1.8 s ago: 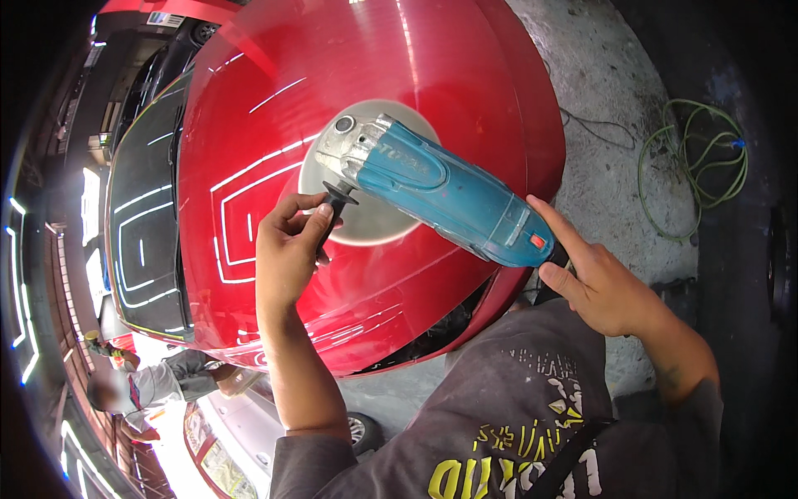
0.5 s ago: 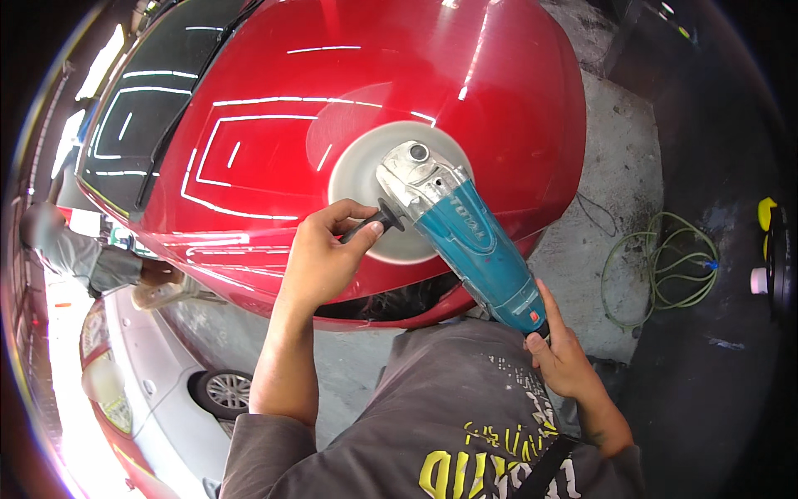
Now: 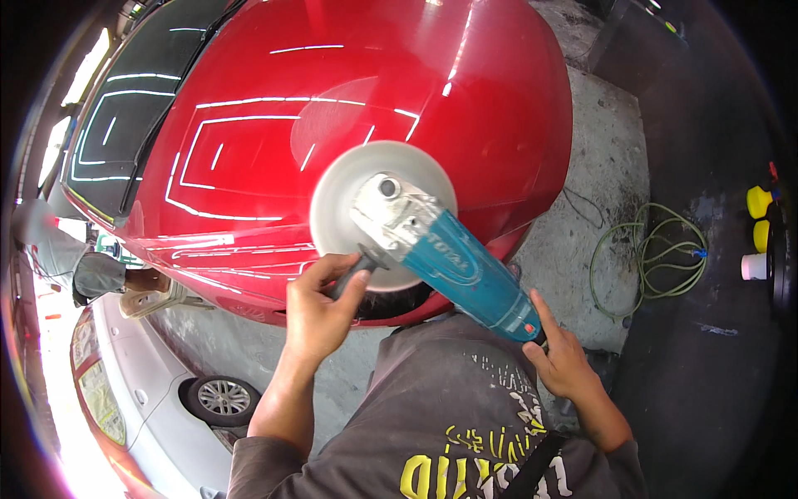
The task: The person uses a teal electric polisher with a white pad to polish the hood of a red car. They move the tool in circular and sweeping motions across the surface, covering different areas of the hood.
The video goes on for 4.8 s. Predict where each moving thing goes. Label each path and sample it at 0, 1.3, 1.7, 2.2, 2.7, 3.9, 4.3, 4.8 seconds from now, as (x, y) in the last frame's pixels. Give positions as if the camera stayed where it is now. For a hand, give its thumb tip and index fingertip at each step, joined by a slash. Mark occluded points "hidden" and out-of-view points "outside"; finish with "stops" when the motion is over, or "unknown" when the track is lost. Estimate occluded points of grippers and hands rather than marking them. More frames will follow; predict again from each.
teal electric polisher with white pad: (430, 247) (498, 151) (491, 178) (474, 214) (394, 260) (381, 158) (371, 180) (342, 227)
left hand: (363, 273)/(355, 256) (436, 140)/(426, 137) (428, 171)/(417, 165) (408, 218)/(397, 208) (327, 287)/(321, 271) (304, 170)/(301, 168) (293, 196)/(290, 191) (267, 249)/(266, 242)
right hand: (523, 345)/(538, 289) (572, 262)/(580, 221) (559, 292)/(570, 249) (540, 327)/(554, 281) (493, 361)/(506, 298) (502, 304)/(499, 234) (482, 329)/(484, 259) (458, 358)/(456, 291)

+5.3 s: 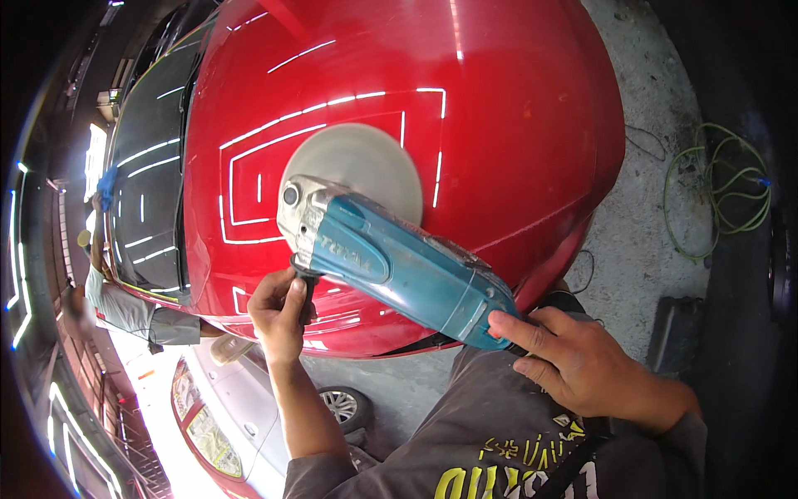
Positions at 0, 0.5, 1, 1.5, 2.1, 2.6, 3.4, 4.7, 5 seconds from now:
teal electric polisher with white pad: (367, 243) (389, 152) (385, 179) (379, 223) (353, 285) (484, 185) (437, 196) (334, 213) (350, 189)
left hand: (296, 279)/(297, 267) (292, 185)/(296, 178) (284, 208)/(287, 203) (289, 253)/(290, 246) (284, 318)/(284, 309) (389, 189)/(384, 180) (336, 200)/(336, 190) (260, 231)/(264, 222) (263, 201)/(269, 195)
right hand: (522, 372)/(497, 318) (542, 291)/(520, 220) (537, 307)/(515, 239) (530, 344)/(509, 283) (497, 383)/(472, 336) (582, 344)/(589, 289) (543, 354)/(546, 296) (467, 358)/(431, 296) (476, 354)/(454, 286)

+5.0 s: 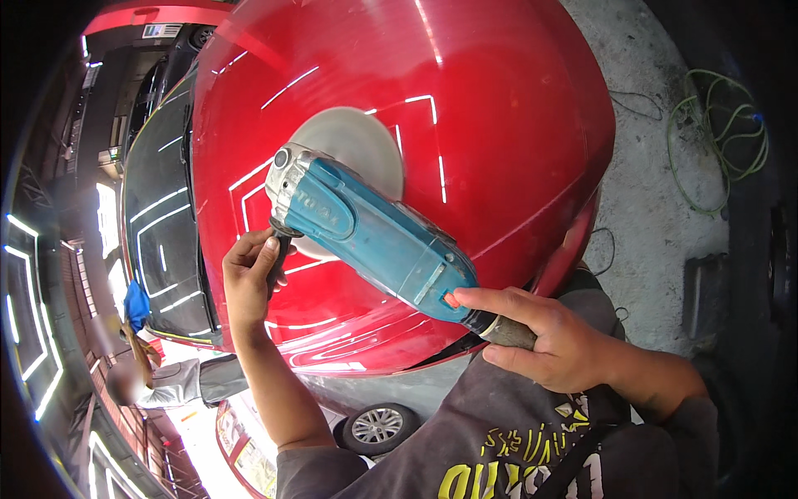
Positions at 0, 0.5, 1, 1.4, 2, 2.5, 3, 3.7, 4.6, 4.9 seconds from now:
teal electric polisher with white pad: (347, 215) (337, 226) (317, 275) (351, 281) (434, 187) (322, 258) (407, 215) (411, 290) (583, 245) (498, 304)
left hand: (271, 238)/(276, 231) (259, 251)/(263, 245) (259, 306)/(263, 300) (299, 318)/(298, 308) (346, 212)/(345, 207) (257, 286)/(264, 285) (329, 239)/(331, 234) (355, 323)/(351, 311) (539, 293)/(523, 270) (441, 351)/(427, 332)
right hand: (491, 355)/(458, 292) (484, 361)/(449, 298) (448, 370)/(403, 326) (513, 377)/(467, 339) (586, 349)/(572, 279) (463, 364)/(422, 311) (567, 358)/(555, 284) (542, 378)/(546, 299) (637, 338)/(644, 285) (583, 389)/(598, 316)

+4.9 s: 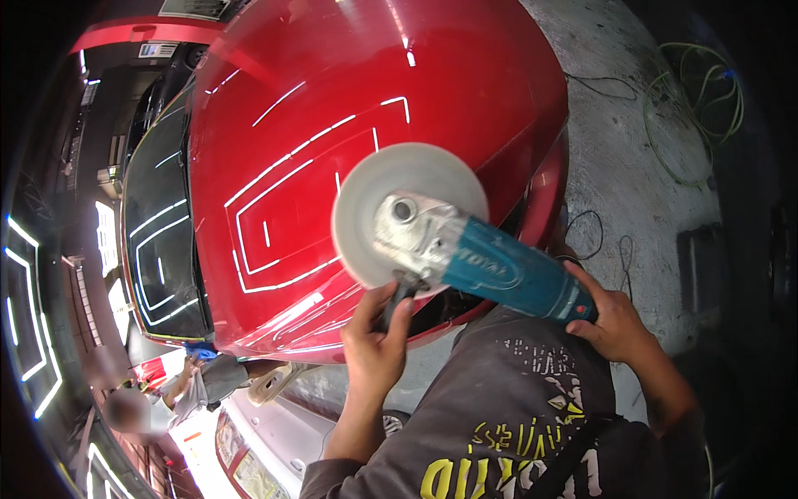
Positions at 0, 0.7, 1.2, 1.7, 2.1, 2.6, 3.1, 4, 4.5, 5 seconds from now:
teal electric polisher with white pad: (459, 249) (409, 244) (432, 215) (373, 269) (314, 282) (432, 142) (389, 188) (319, 201) (350, 123) (266, 178)
left hand: (407, 303)/(394, 287) (348, 285)/(343, 274) (362, 255)/(355, 243) (322, 319)/(319, 309) (270, 321)/(273, 315) (349, 179)/(344, 164) (315, 233)/(310, 220) (276, 245)/(278, 240) (287, 157)/(288, 155) (219, 217)/(224, 215)
right hand: (567, 335)/(573, 262) (544, 337)/(543, 262) (559, 322)/(562, 249) (517, 345)/(497, 274) (455, 360)/(406, 301) (575, 308)/(572, 230) (551, 324)/(532, 255) (475, 280)/(435, 224) (519, 236)/(494, 167) (363, 234)/(342, 188)

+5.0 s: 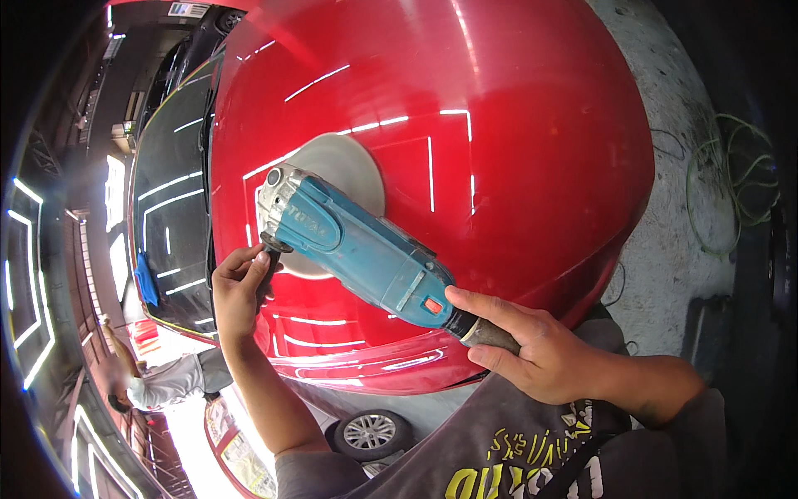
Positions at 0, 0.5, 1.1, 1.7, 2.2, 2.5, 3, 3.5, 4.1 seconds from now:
teal electric polisher with white pad: (339, 231) (316, 262) (375, 226) (396, 221) (354, 264) (324, 323) (560, 257) (504, 336) (500, 352)
left hand: (263, 252)/(267, 246) (257, 290)/(259, 284) (301, 250)/(303, 240) (310, 246)/(308, 235) (283, 290)/(285, 282) (280, 356)/(282, 349) (493, 316)/(479, 296) (442, 376)/(429, 357) (441, 392)/(429, 374)
right hand: (474, 354)/(451, 288) (444, 364)/(415, 308) (526, 378)/(513, 313) (542, 383)/(534, 323) (499, 387)/(474, 330) (451, 408)/(414, 368) (648, 362)/(668, 302) (605, 415)/(621, 349) (596, 404)/(607, 353)

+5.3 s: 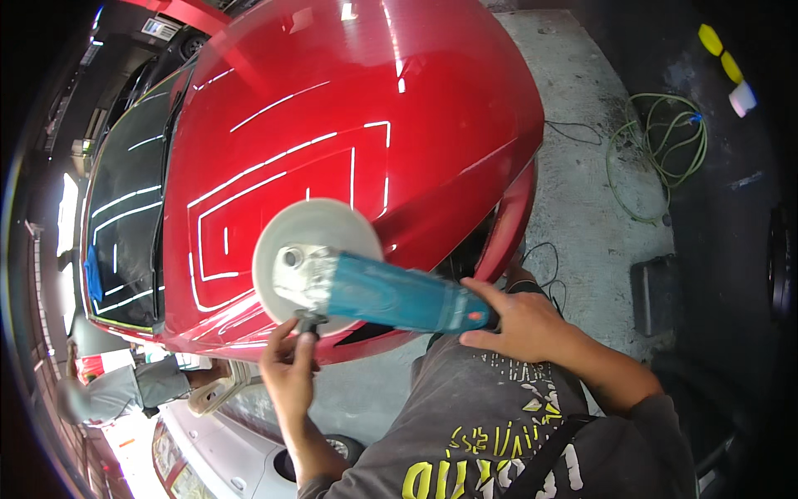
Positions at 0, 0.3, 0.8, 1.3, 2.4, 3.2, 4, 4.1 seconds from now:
teal electric polisher with white pad: (359, 284) (471, 222) (533, 155) (532, 119) (513, 89) (518, 131) (482, 114) (486, 93)
left hand: (307, 336)/(296, 319) (437, 282)/(417, 248) (533, 171)/(510, 162) (527, 123)/(515, 137) (482, 99)/(471, 119) (495, 148)/(478, 166) (430, 146)/(425, 158) (439, 114)/(427, 128)
right hand: (464, 345)/(473, 283) (551, 302)/(557, 265) (603, 220)/(601, 204) (609, 167)/(606, 161) (605, 125)/(588, 120) (615, 165)/(595, 152) (594, 152)/(569, 118) (595, 139)/(572, 110)

